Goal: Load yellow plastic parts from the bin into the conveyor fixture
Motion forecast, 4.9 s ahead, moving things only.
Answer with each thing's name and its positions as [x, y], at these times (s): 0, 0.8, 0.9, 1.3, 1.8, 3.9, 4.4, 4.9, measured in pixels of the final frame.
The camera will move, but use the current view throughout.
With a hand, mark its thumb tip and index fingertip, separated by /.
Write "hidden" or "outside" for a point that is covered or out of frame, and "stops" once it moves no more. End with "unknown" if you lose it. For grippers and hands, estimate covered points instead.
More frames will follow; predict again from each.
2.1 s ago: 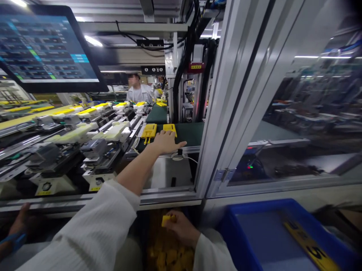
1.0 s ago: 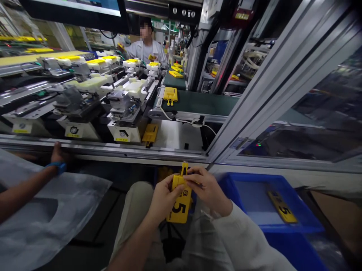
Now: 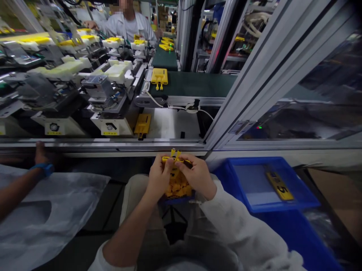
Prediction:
yellow plastic housing marked 5: [176, 163] [163, 122] [162, 118] [162, 118] [162, 118] [162, 118] [162, 118] hidden
yellow plastic housing marked 5: [159, 76] [159, 76] [159, 76] [159, 74] [172, 157] [165, 124] stops
right hand: [178, 163]/[176, 159] [178, 169]/[174, 168] [177, 169]/[174, 165] [176, 167]/[176, 163] [183, 160]/[182, 159] unknown

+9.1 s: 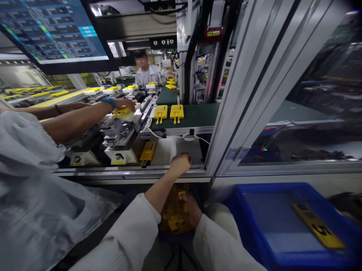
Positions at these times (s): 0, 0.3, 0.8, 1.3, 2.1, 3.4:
yellow plastic housing marked 5: [177, 111] [177, 111] [177, 111] [177, 111] [184, 123] [175, 205]
left hand: [189, 159]/[189, 159] [189, 159]/[189, 159] [189, 159]/[188, 159] [193, 158]/[193, 158] [181, 135]/[186, 126] [173, 205]/[174, 203]

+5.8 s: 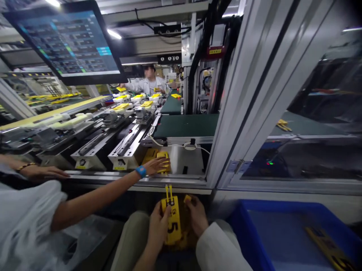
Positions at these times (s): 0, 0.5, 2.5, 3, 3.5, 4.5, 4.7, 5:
yellow plastic housing marked 5: [171, 220] [166, 232] hidden hidden [153, 159] stops
yellow plastic housing marked 5: hidden hidden [179, 120] [181, 124] [163, 190] [165, 228] [167, 225] [168, 226]
small yellow plastic cover: [187, 199] [171, 212] hidden hidden hidden hidden hidden hidden
right hand: [185, 199]/[186, 196] [173, 213]/[170, 212] [178, 227]/[173, 226] [181, 220]/[175, 217] [180, 212]/[178, 203] [172, 212]/[172, 210] [172, 210]/[170, 207] [173, 210]/[172, 210]

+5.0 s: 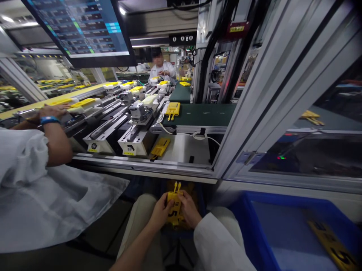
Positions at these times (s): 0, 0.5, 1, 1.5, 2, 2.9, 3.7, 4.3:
yellow plastic housing marked 5: [174, 208] [176, 202] [182, 195] [169, 149] [163, 153] hidden hidden hidden
yellow plastic housing marked 5: [173, 109] [173, 109] [173, 109] [173, 109] [173, 109] [181, 116] [177, 180] [179, 204]
small yellow plastic cover: hidden hidden hidden hidden hidden [181, 200] [190, 192] [189, 193]
left hand: [174, 200]/[174, 196] [175, 195]/[175, 194] [178, 200]/[180, 194] [161, 158]/[167, 156] [183, 136]/[183, 133] [191, 134]/[190, 120] [173, 149]/[175, 154] [180, 193]/[179, 189]
right hand: [179, 194]/[178, 194] [178, 194]/[176, 193] [190, 185]/[181, 189] unknown

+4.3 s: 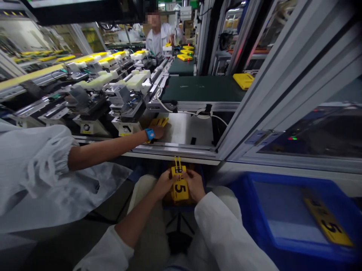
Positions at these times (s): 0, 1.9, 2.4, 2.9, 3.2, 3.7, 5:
yellow plastic housing marked 5: [179, 184] [182, 178] [165, 130] stops
yellow plastic housing marked 5: hidden [193, 82] [193, 82] [193, 82] [192, 80] [195, 114] [172, 187]
left hand: [180, 174]/[179, 171] [177, 179]/[182, 174] [159, 137]/[163, 136] [195, 86]/[193, 74] [202, 94]/[195, 81] [189, 124]/[189, 115] [176, 178]/[176, 177]
right hand: [183, 172]/[182, 171] [180, 177]/[179, 177] unknown

